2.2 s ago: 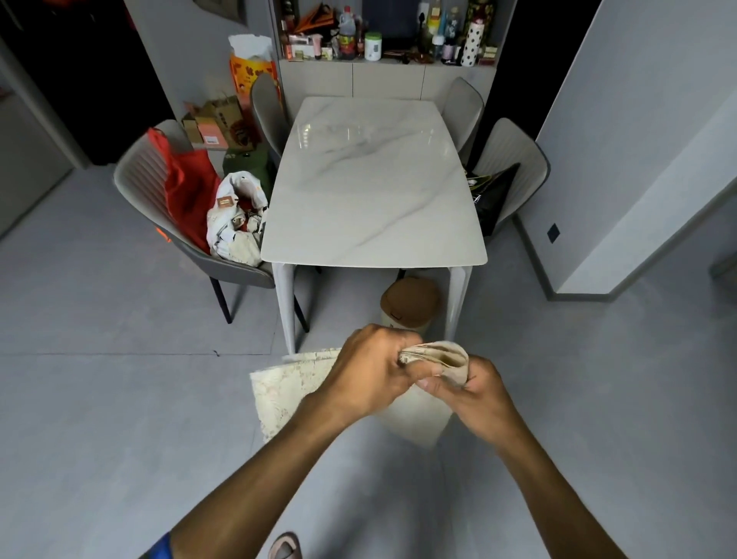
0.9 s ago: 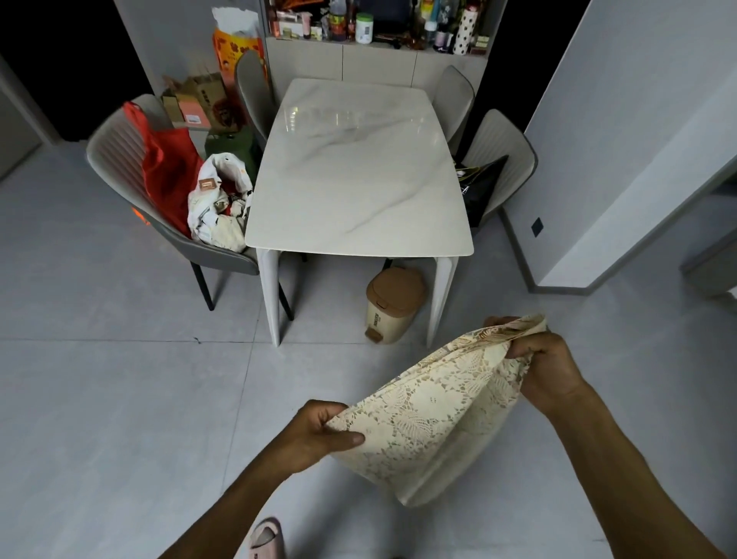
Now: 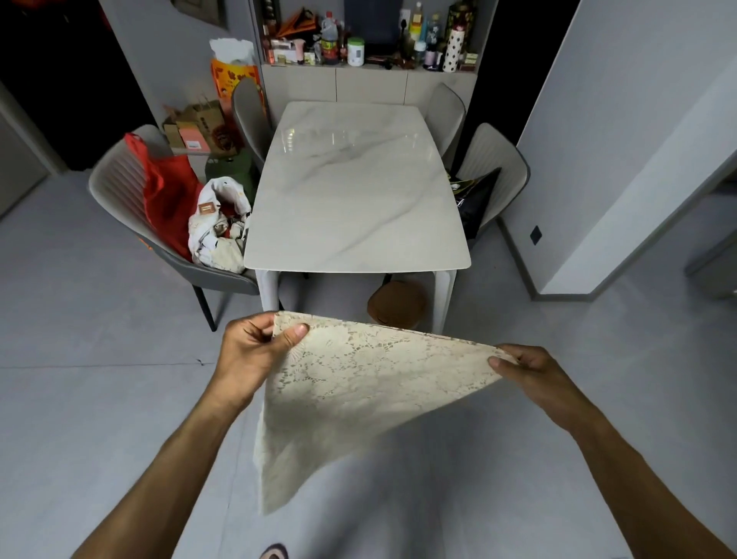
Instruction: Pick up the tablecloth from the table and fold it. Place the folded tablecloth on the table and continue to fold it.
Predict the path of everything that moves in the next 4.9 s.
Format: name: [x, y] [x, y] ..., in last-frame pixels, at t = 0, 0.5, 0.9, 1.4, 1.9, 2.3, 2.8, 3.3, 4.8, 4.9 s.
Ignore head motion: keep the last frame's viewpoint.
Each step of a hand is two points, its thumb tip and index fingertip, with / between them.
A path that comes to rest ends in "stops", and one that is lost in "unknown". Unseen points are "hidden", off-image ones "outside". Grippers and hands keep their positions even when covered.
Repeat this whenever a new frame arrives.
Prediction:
cream lace tablecloth: [351, 386] [363, 341] [326, 325] [326, 249] [361, 115] [361, 58] [357, 71] [355, 179] stops
left hand: [303, 328]/[293, 334] [272, 316]/[276, 311] [254, 256]/[263, 255] [251, 176]/[256, 184] [280, 43]/[289, 58] outside [313, 109]/[318, 98] [313, 222]/[319, 220] [319, 158]/[320, 155] [320, 158]/[323, 157]
right hand: [489, 354]/[481, 353] [458, 305]/[448, 305] [468, 249]/[449, 252] [417, 177]/[409, 183] [426, 29]/[420, 54] outside [412, 110]/[408, 102] [399, 218]/[399, 223] [382, 178]/[390, 175] [388, 178]/[390, 178]

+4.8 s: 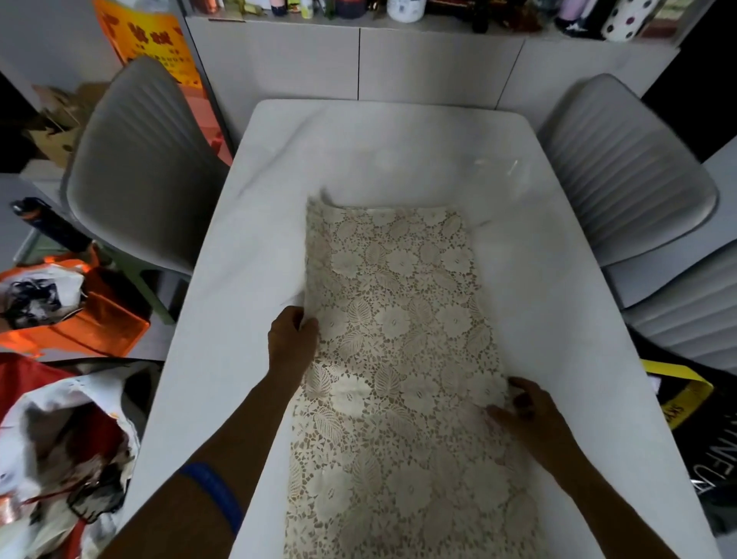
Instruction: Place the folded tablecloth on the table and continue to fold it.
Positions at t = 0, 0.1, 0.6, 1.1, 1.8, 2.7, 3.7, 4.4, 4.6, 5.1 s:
cream lace tablecloth: [403, 392] [405, 389] [411, 384] [413, 405] [438, 546] [422, 522] [429, 526] outside outside outside
left hand: [315, 321]/[317, 316] [318, 319]/[324, 314] [327, 308]/[333, 306] [329, 361]/[316, 338] outside outside outside outside outside outside
right hand: [489, 408]/[504, 384] [502, 402]/[505, 393] [512, 395]/[508, 395] [509, 392]/[513, 388] outside outside outside outside outside outside

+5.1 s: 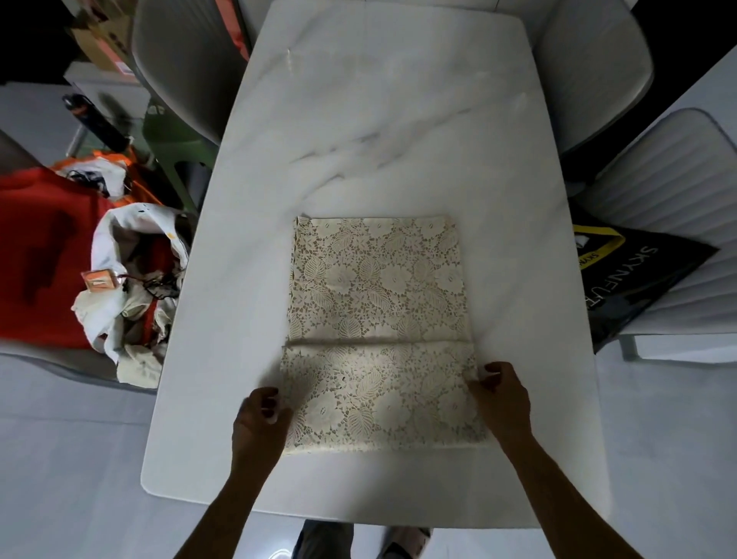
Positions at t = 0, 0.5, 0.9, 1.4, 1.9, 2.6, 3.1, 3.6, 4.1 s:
cream lace tablecloth: [381, 337] [386, 374] [385, 351] [382, 318] [401, 321] [396, 329] [392, 327] [395, 348] [393, 363]
left hand: [290, 411]/[282, 393] [288, 447]/[281, 446] [268, 352]/[282, 361] [307, 333]/[287, 315] [311, 330]/[308, 324] [312, 375]/[316, 364] [374, 374]/[373, 350] [340, 404]/[353, 384] [358, 452]/[362, 421]
right hand: [468, 383]/[481, 372] [477, 445]/[485, 435] [495, 384]/[487, 378] [461, 327]/[468, 331] [471, 297]/[470, 290] [419, 476]/[404, 435] [418, 403]/[418, 362] [441, 420]/[443, 402] [422, 480]/[414, 432]

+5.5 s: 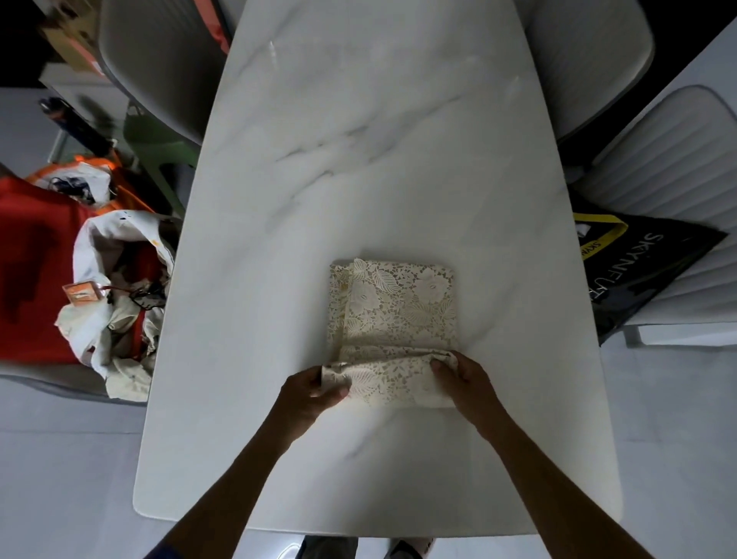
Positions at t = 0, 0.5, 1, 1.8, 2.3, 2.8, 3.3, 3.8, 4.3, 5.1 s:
cream lace tablecloth: [391, 334] [391, 340] [388, 338] [386, 332] [388, 334] [386, 332] [383, 290] [377, 294] [370, 283] [390, 316]
left hand: [350, 398]/[346, 377] [348, 416]/[346, 390] [335, 371]/[329, 394] [332, 356]/[328, 388] [362, 331]/[363, 319] [344, 326]/[351, 319] [344, 311]/[340, 307] [333, 297]/[320, 315] [323, 286]/[316, 305] [365, 315]/[358, 299]
right hand: [433, 362]/[429, 358] [448, 374]/[434, 368] [445, 348]/[437, 356] [383, 422]/[382, 365] [388, 416]/[383, 366] [416, 393]/[404, 366] [407, 273]/[399, 265] [372, 263]/[376, 268] [371, 290]/[371, 263] [425, 332]/[447, 309]

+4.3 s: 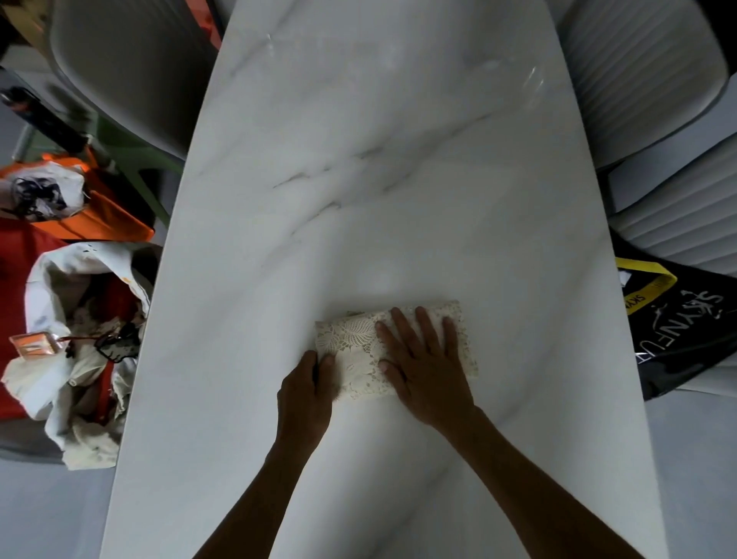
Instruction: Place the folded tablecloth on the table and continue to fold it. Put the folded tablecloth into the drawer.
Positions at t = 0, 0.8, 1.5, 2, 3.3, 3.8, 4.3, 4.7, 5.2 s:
cream lace tablecloth: [386, 352] [414, 411] outside hidden hidden hidden hidden outside outside
left hand: [329, 355]/[321, 382] [385, 418]/[374, 386] unknown
right hand: [386, 360]/[386, 324] [456, 428]/[480, 393] outside unknown

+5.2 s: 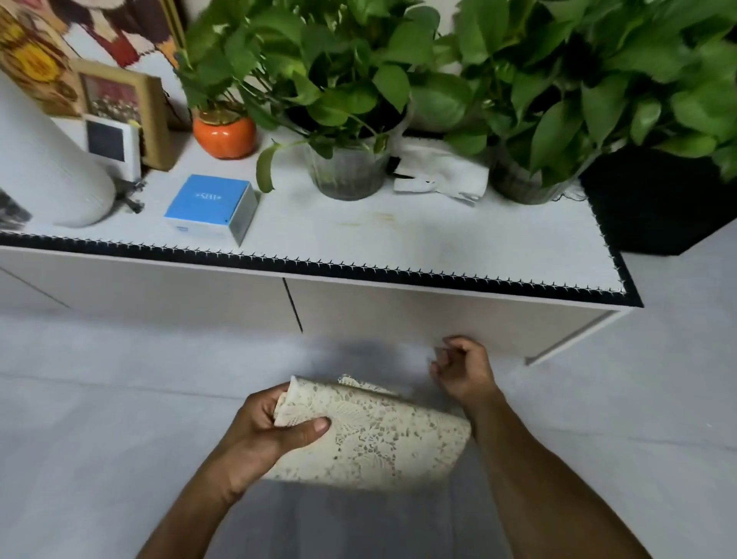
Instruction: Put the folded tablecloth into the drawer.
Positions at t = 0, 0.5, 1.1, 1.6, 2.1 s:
cream lace tablecloth: [368, 438] [406, 386] [420, 399] [424, 394] [433, 314]
grey cabinet drawer: [432, 323] [480, 326] [435, 452] [435, 452] [450, 354]
left hand: [324, 428]/[325, 408] [341, 362]/[340, 333] [349, 387]/[357, 381] [354, 375]/[360, 350] [389, 342]/[380, 367]
right hand: [444, 346]/[451, 348] [550, 388]/[528, 374] [488, 413]/[479, 399] [474, 540]/[428, 449] [506, 398]/[510, 373]

